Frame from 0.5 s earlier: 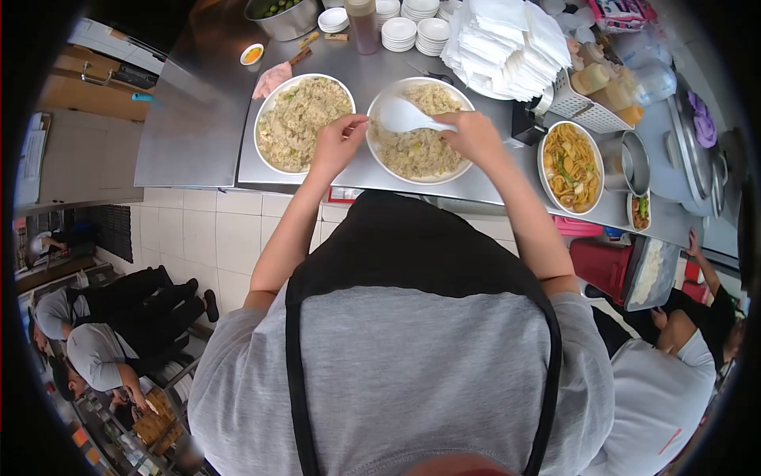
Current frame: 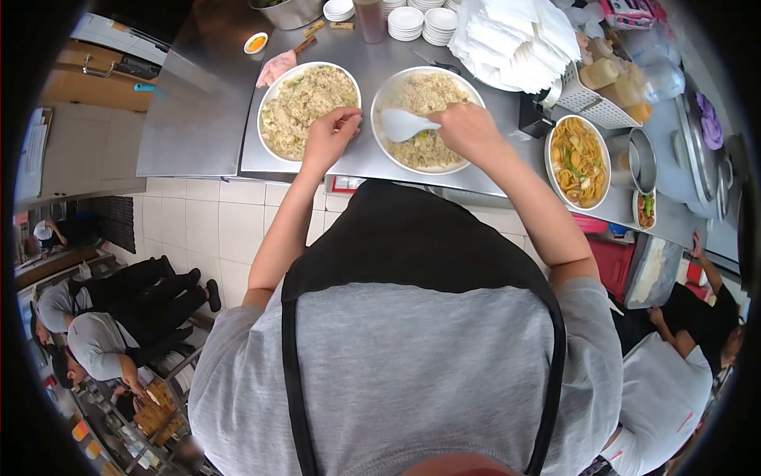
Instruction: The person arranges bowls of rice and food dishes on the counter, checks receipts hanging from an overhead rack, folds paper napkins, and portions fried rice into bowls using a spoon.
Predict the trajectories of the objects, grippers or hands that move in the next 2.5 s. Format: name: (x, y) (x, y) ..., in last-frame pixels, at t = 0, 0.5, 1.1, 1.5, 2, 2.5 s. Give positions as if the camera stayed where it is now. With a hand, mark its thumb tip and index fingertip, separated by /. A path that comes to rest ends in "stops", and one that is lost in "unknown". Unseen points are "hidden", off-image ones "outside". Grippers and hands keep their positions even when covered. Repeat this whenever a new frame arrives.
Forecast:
white plastic rice spoon: (411, 124) (434, 141) (424, 78) (334, 81) (322, 90) (281, 82)
left hand: (357, 116)/(359, 111) (361, 122)/(364, 117) (260, 141)/(265, 137) (253, 141)/(254, 136) (249, 124)/(252, 120) (242, 106)/(260, 104)
right hand: (448, 126)/(435, 117) (481, 140)/(462, 130) (465, 115)/(456, 85) (354, 104)/(351, 85) (340, 104)/(336, 95) (304, 79)/(299, 77)

